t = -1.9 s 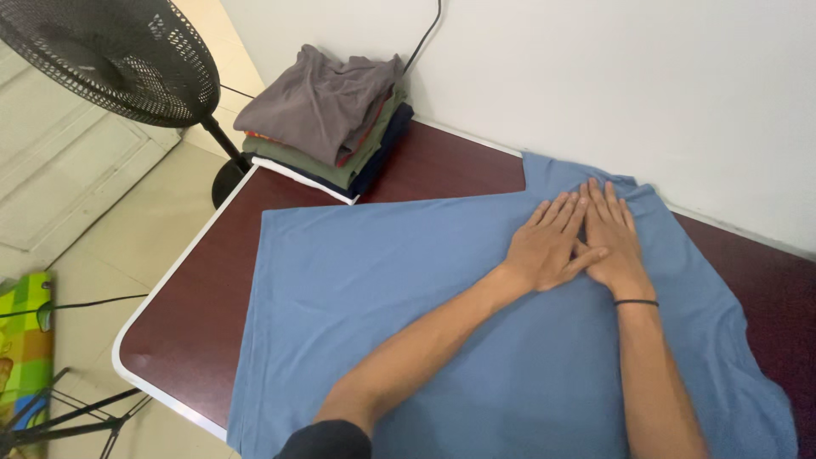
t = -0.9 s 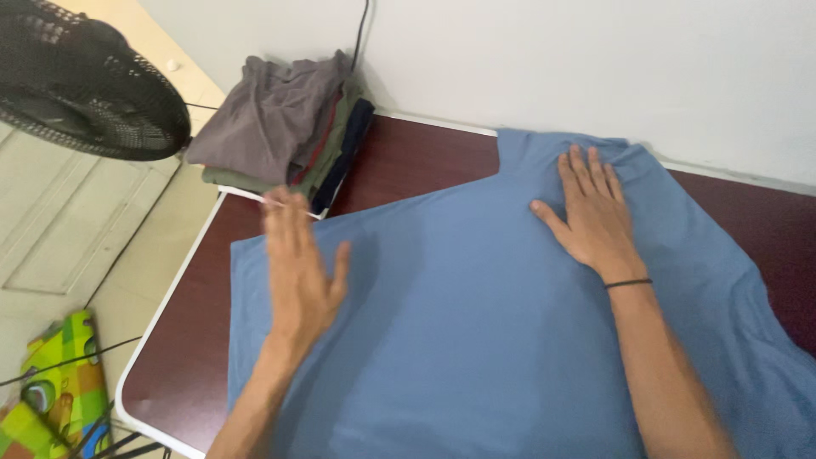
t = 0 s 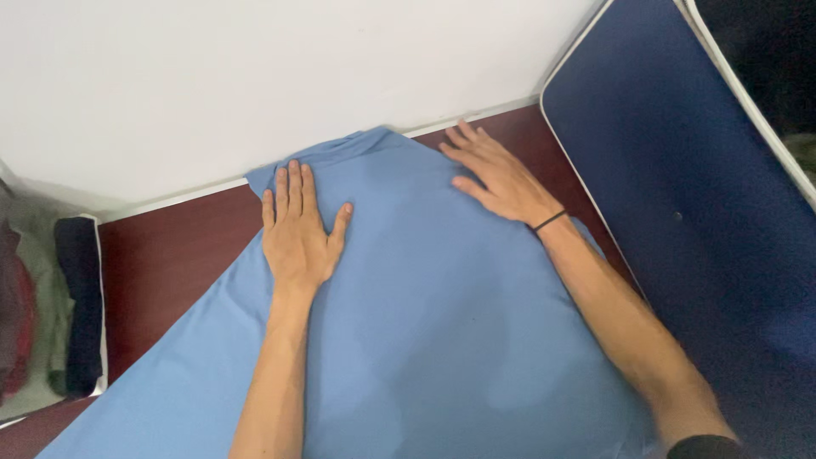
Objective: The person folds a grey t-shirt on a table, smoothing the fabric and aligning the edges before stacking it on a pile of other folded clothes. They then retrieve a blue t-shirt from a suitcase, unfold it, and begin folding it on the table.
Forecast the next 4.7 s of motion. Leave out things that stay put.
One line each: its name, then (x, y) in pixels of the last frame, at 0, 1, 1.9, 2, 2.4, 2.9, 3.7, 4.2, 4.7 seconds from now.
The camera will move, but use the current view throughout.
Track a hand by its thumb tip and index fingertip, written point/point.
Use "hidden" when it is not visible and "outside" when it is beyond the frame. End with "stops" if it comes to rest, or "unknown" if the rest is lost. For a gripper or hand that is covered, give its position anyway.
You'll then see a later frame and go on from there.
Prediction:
left hand: (348, 206)/(302, 167) (336, 205)/(290, 165) (327, 206)/(288, 168) (319, 215)/(283, 177) (189, 407)/(115, 377) outside (290, 346)/(229, 305) outside (303, 310)/(245, 262)
right hand: (449, 184)/(443, 148) (392, 202)/(394, 149) (320, 238)/(311, 182) (318, 241)/(308, 185) (318, 247)/(313, 191) (312, 255)/(306, 195) stops

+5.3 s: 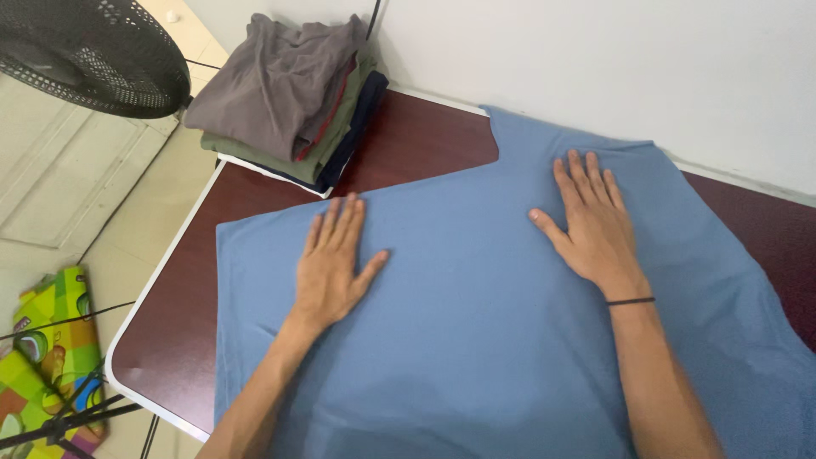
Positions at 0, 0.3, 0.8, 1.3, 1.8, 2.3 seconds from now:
left hand: (387, 254)/(358, 200) (274, 249)/(233, 211) (396, 248)/(370, 195) (549, 235)/(539, 178) (296, 271)/(261, 225) (282, 281)/(246, 234)
right hand: (532, 211)/(561, 162) (529, 212)/(558, 163) (541, 215)/(570, 167) (547, 217)/(580, 168) (543, 210)/(578, 160) (581, 155)/(616, 141)

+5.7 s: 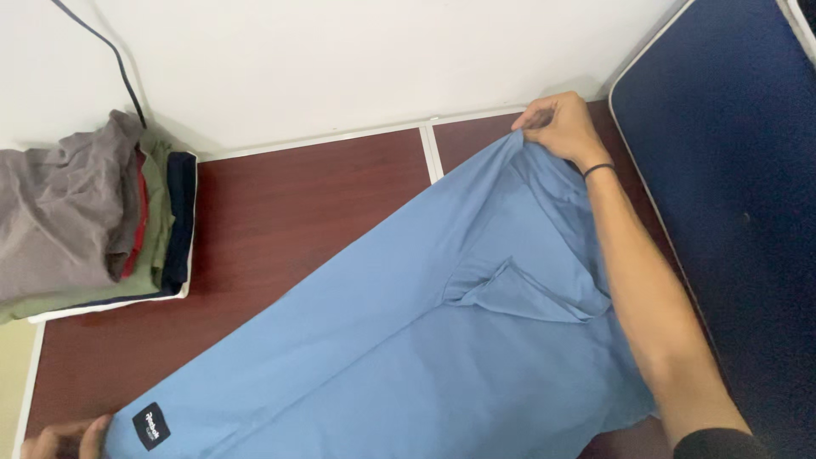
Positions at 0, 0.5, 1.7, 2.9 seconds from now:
left hand: (96, 420)/(81, 435) (176, 444)/(152, 433) outside (550, 342)/(548, 320)
right hand: (526, 135)/(518, 127) (529, 169)/(538, 157) (537, 170)/(533, 152) (512, 128)/(510, 121)

